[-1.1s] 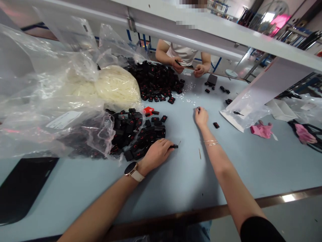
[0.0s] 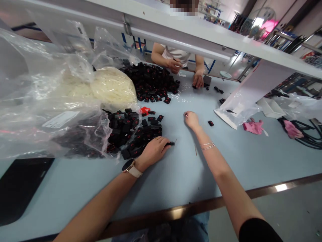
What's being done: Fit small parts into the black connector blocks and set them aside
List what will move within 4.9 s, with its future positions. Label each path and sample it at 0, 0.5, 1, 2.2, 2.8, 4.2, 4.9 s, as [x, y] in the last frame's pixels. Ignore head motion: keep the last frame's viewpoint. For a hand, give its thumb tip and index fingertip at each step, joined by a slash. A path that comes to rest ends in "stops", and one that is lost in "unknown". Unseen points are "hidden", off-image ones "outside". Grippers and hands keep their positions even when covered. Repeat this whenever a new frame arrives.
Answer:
small metal snips: [187, 115] [183, 139] [189, 137] [179, 144] [178, 144] [184, 141] [179, 146]
right hand: [187, 117]/[184, 116] [179, 140]/[176, 139] [183, 138]/[183, 139] [172, 145]/[170, 146] [171, 145]/[170, 146] [178, 142]/[176, 142] [174, 146]/[170, 141]

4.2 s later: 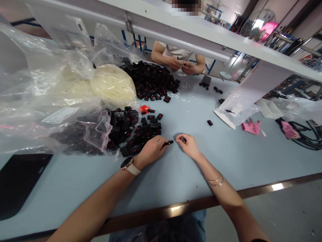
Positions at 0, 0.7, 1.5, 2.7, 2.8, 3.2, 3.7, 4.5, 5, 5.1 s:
small metal snips: [183, 140] [177, 144] stops
right hand: [177, 140]/[175, 140] [173, 145]/[169, 139] [173, 141]/[171, 137] [185, 139]/[179, 142] [184, 140]/[179, 142] [181, 141]/[177, 143] [176, 142]/[173, 145] [179, 140]/[175, 144] stops

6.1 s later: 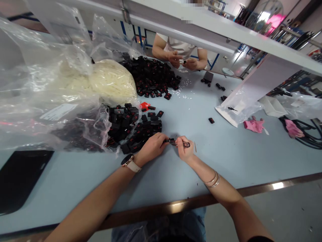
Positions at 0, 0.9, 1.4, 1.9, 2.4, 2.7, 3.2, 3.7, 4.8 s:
black connector block: [211, 120] [211, 120] [211, 120] [211, 120] [211, 121] [201, 122] [170, 140] stops
small metal snips: [181, 144] [188, 135] [187, 135] [188, 134] [215, 124] [204, 126] [186, 130] [188, 102] [186, 104]
left hand: [168, 142]/[168, 142] [169, 143]/[167, 143] [162, 136]/[163, 137] [167, 144]/[167, 147] [166, 141]/[165, 144] [168, 144]/[169, 144] [169, 144]/[170, 142] stops
right hand: [178, 139]/[175, 144] [191, 127]/[186, 133] [188, 127]/[184, 134] [193, 128]/[186, 134] [214, 125]/[215, 120] [203, 126]/[200, 122] [185, 132]/[180, 126] [187, 101]/[188, 96] [189, 104]/[187, 104]

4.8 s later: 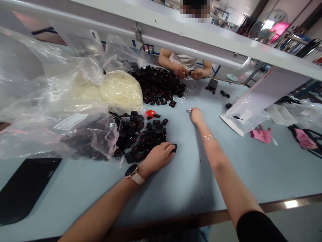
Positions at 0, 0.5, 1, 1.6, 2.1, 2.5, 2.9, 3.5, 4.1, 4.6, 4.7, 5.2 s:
small metal snips: [190, 111] [186, 135] [188, 143] [200, 140] [194, 145] [186, 152] [182, 153] [180, 156] [182, 155] [196, 144] [195, 144] [190, 149]
bunch of tiny white parts: [188, 111] [184, 135] [184, 142] stops
right hand: [193, 112]/[191, 111] [188, 135]/[185, 134] [190, 145]/[182, 141] [194, 140]/[193, 140] [193, 146]/[189, 146] [181, 151]/[178, 152] [180, 153]/[175, 152] [179, 155]/[174, 153] [179, 153]/[174, 152] [192, 143]/[190, 143] [190, 144]/[188, 143] [184, 147]/[181, 147]

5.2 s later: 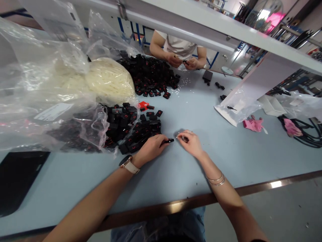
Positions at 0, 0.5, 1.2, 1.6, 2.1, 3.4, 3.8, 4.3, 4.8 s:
small metal snips: [185, 139] [175, 145] [175, 145] [175, 145] [178, 144] [180, 144] [179, 143] [182, 144] [181, 142]
right hand: [179, 137]/[176, 138] [175, 144]/[171, 143] [173, 145]/[169, 142] [173, 145]/[169, 142] [173, 141]/[169, 140] [179, 138]/[172, 143] [176, 137]/[171, 144] [182, 137]/[175, 142] [180, 135]/[174, 141]

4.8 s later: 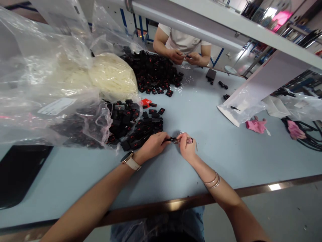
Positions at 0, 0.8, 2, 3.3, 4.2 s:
small metal snips: [183, 141] [186, 142] [206, 132] [177, 94] [176, 91]
right hand: [183, 134]/[176, 140] [186, 134]/[178, 141] [208, 123]/[202, 130] [172, 93]/[174, 96] [172, 89]/[172, 92]

